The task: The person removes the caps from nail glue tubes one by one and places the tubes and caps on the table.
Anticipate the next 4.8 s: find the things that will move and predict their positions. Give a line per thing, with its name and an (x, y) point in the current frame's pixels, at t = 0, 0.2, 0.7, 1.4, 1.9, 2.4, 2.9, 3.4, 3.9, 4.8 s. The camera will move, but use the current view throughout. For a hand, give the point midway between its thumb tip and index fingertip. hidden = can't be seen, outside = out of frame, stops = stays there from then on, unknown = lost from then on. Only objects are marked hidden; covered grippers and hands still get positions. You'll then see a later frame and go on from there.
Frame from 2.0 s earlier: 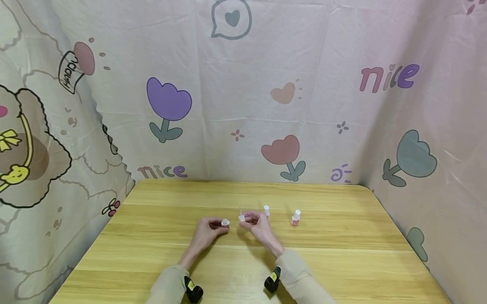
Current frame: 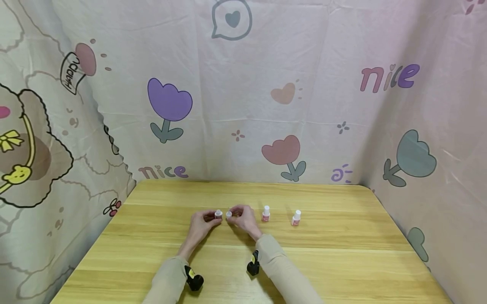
pink nail glue bottle: (266, 216) (266, 216) (266, 216) (266, 216) (266, 216) (266, 216) (265, 216) (265, 216) (265, 220) (254, 230)
white brush cap: (266, 209) (266, 209) (266, 209) (266, 209) (266, 209) (266, 209) (266, 209) (266, 210) (266, 213) (255, 224)
left hand: (215, 219) (213, 218) (207, 219) (233, 228) (247, 225) (256, 219) (261, 216) (263, 219) (264, 224) (253, 236)
right hand: (222, 218) (225, 219) (243, 226) (279, 234) (287, 233) (295, 231) (298, 231) unknown

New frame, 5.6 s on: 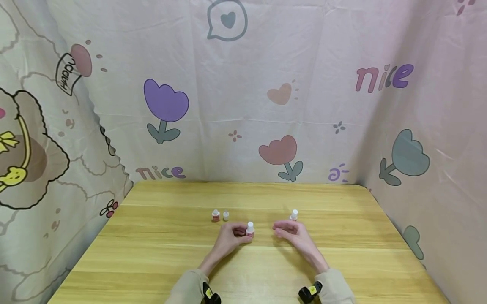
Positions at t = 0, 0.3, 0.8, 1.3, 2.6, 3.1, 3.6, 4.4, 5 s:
right hand: (271, 231) (267, 230) (261, 231) (254, 231) (248, 231) stops

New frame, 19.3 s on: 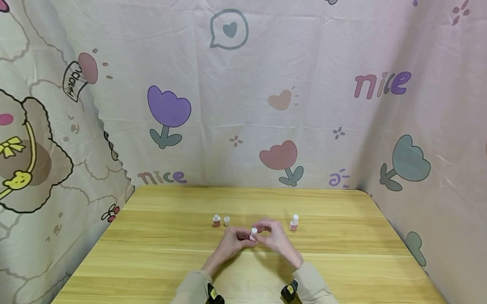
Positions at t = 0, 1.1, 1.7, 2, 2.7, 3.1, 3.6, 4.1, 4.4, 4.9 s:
white brush cap: (254, 231) (254, 231) (255, 229) (256, 230) (258, 228) (259, 226) (264, 224) (270, 224) (273, 224) (270, 227)
right hand: (248, 235) (248, 237) (248, 234) (249, 233) (250, 231) (254, 228) (260, 226) (267, 225) (269, 226) (267, 231)

